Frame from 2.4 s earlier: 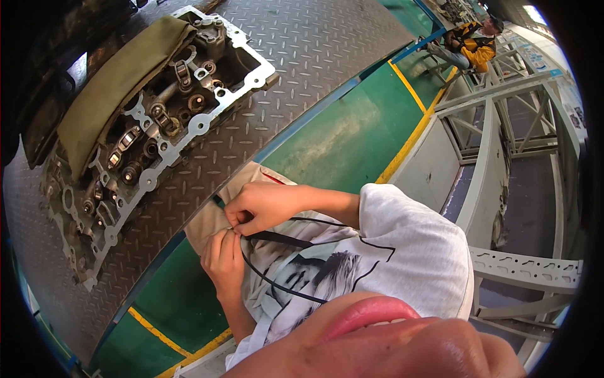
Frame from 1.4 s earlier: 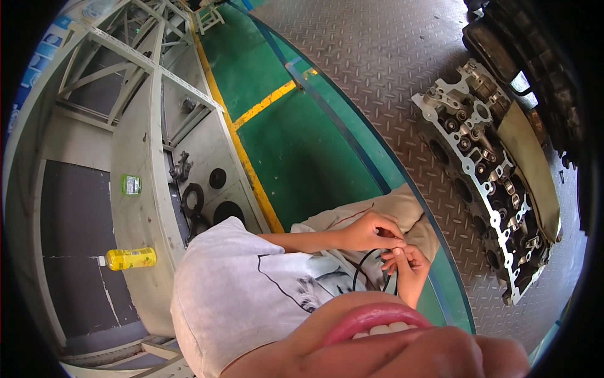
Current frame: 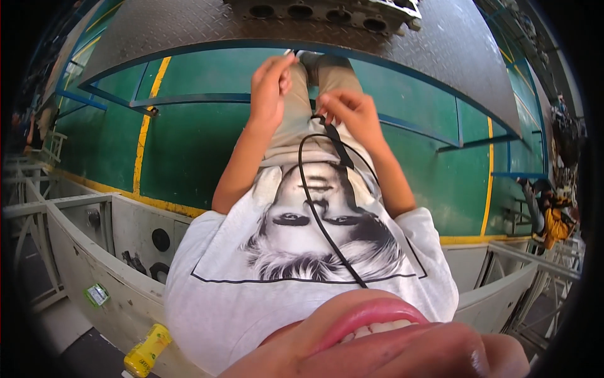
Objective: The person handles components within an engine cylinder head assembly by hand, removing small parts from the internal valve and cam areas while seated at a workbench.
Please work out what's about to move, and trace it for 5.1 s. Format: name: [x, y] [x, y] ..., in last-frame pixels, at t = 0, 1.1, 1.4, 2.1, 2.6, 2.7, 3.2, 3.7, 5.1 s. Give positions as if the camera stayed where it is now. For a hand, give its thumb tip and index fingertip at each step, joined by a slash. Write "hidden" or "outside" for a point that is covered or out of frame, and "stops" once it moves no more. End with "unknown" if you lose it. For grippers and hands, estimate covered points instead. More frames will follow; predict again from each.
left hand: [289, 58]/[293, 63] [319, 43]/[321, 47] [333, 55]/[333, 57] [354, 80]/[352, 81] [355, 89]/[350, 92] [355, 91]/[350, 94] [364, 96]/[358, 102] [346, 74]/[346, 80] [363, 100]/[360, 102]
right hand: [325, 99]/[321, 101] [373, 71]/[371, 70] [383, 68]/[379, 69] [401, 59]/[396, 60] [390, 58]/[387, 60] [390, 59]/[388, 60] [394, 60]/[391, 62] [401, 61]/[397, 63] [401, 59]/[397, 60]

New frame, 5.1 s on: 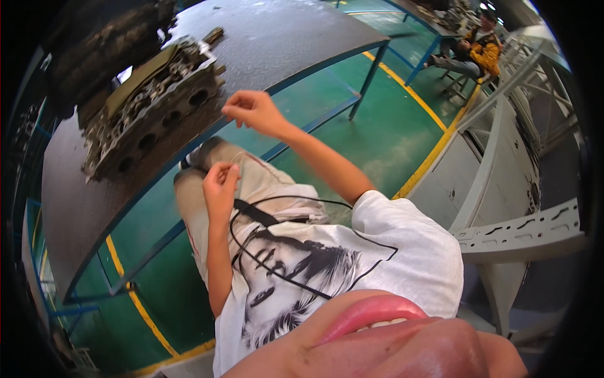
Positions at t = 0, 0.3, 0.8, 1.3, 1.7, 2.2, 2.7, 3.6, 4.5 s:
thin grey strip of sealant: hidden hidden hidden [225, 72] [223, 79] [225, 78] [228, 82] [203, 144] [180, 118]
left hand: [234, 164]/[236, 166] [236, 137]/[234, 141] [208, 84]/[204, 87] [218, 85]/[215, 89] [222, 85]/[220, 87] [224, 82]/[222, 83] [225, 85]/[223, 84] [206, 154]/[201, 151] [168, 132]/[167, 136]
right hand: [228, 108]/[228, 110] [228, 83]/[229, 85] [228, 52]/[228, 53] [229, 66]/[230, 67] [227, 78]/[227, 79] [232, 81]/[234, 83] [234, 85]/[237, 85] [209, 137]/[211, 135] [193, 107]/[197, 108]

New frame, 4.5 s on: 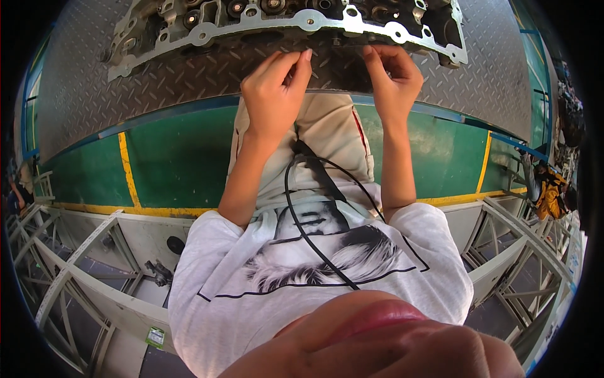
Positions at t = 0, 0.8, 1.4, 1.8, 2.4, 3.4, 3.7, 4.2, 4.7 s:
thin grey strip of sealant: [338, 49] [329, 65] [339, 67] [305, 61] [299, 55] [303, 47] [305, 48] [312, 59] [326, 61]
left hand: [307, 57]/[302, 61] [322, 67]/[316, 75] [330, 78]/[326, 80] [301, 59]/[294, 66] [295, 58]/[288, 66] [296, 55]/[289, 66] [295, 55]/[290, 65] [303, 63]/[296, 72] [314, 62]/[307, 69]
right hand: [366, 51]/[369, 54] [339, 69]/[342, 69] [346, 74]/[348, 72] [317, 72]/[325, 70] [312, 60]/[322, 61] [319, 53]/[326, 51] [323, 53]/[327, 49] [336, 56]/[337, 51] [344, 70]/[348, 70]

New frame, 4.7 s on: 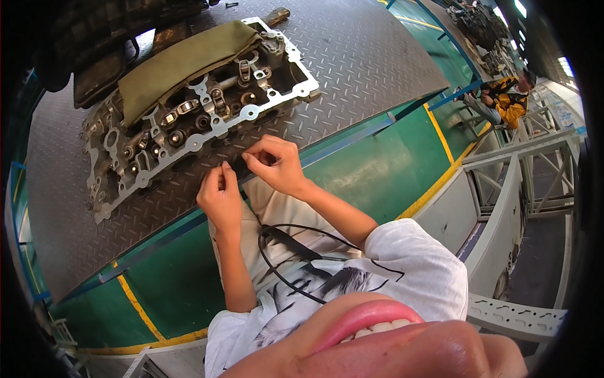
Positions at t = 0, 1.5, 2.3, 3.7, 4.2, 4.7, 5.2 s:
thin grey strip of sealant: [234, 159] [238, 148] [239, 153] [219, 152] [231, 147] stops
left hand: [227, 164]/[226, 172] [219, 159]/[217, 163] [227, 159]/[224, 166] [220, 157]/[217, 157] [224, 160]/[222, 166] [232, 164]/[231, 161] [224, 158]/[221, 158]
right hand: [248, 158]/[251, 156] [258, 137]/[262, 138] [253, 151]/[256, 150] [226, 155]/[228, 151] [243, 141]/[245, 137] [246, 152]/[249, 148] [248, 156]/[253, 153]

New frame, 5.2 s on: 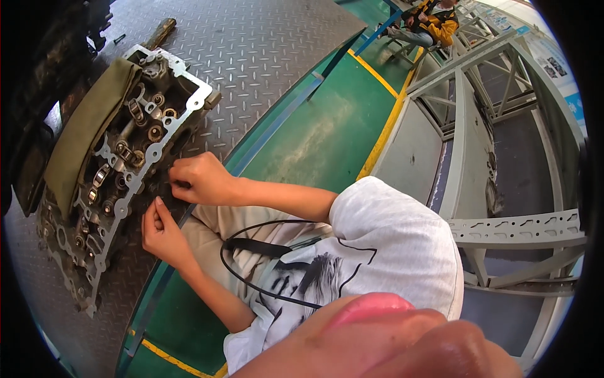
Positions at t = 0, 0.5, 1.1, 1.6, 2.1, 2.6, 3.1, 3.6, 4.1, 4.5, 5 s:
thin grey strip of sealant: [163, 190] [164, 196] [166, 196] [166, 195] [162, 198] [166, 200] [162, 192] [169, 190] [176, 194] [172, 191] [170, 211]
left hand: [158, 200]/[157, 200] [161, 199]/[160, 196] [164, 199]/[163, 195] [160, 196]/[163, 194] [164, 201]/[170, 200] [170, 204]/[177, 204] [208, 229]/[218, 231] [217, 219]/[223, 220] [204, 223]/[207, 223] [166, 189]/[169, 191] [157, 207]/[161, 206]
right hand: [178, 188]/[181, 183] [172, 204]/[176, 199] [174, 203]/[181, 199] [175, 198]/[177, 194] [162, 195]/[166, 197] [163, 192]/[166, 195] [165, 185]/[167, 191] [172, 184]/[174, 191] [178, 190]/[182, 196] [179, 191]/[190, 193] [178, 214]/[185, 214]

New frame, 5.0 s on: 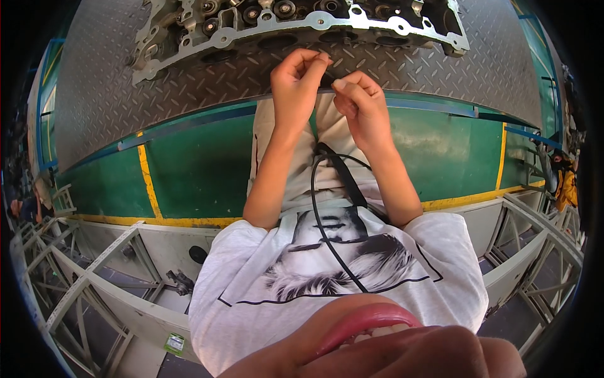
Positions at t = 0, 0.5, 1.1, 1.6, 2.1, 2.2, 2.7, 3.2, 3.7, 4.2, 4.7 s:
thin grey strip of sealant: [331, 73] [368, 60] [347, 51] [360, 50] [325, 70] [316, 75] [325, 77] [330, 64] [332, 50] [334, 48] [352, 57]
left hand: [323, 58]/[325, 61] [355, 60]/[347, 60] [346, 59]/[345, 65] [368, 63]/[364, 67] [334, 81]/[327, 87] [326, 86]/[319, 93] [320, 67]/[324, 74] [327, 60]/[326, 69] [328, 62]/[325, 72] [327, 48]/[330, 58] [349, 67]/[344, 78]
right hand: [339, 83]/[344, 90] [378, 65]/[376, 66] [348, 50]/[341, 57] [367, 49]/[361, 48] [327, 65]/[327, 73] [319, 71]/[319, 79] [330, 85]/[333, 93] [337, 70]/[339, 71] [336, 45]/[346, 38] [344, 55]/[344, 49] [356, 59]/[356, 51]

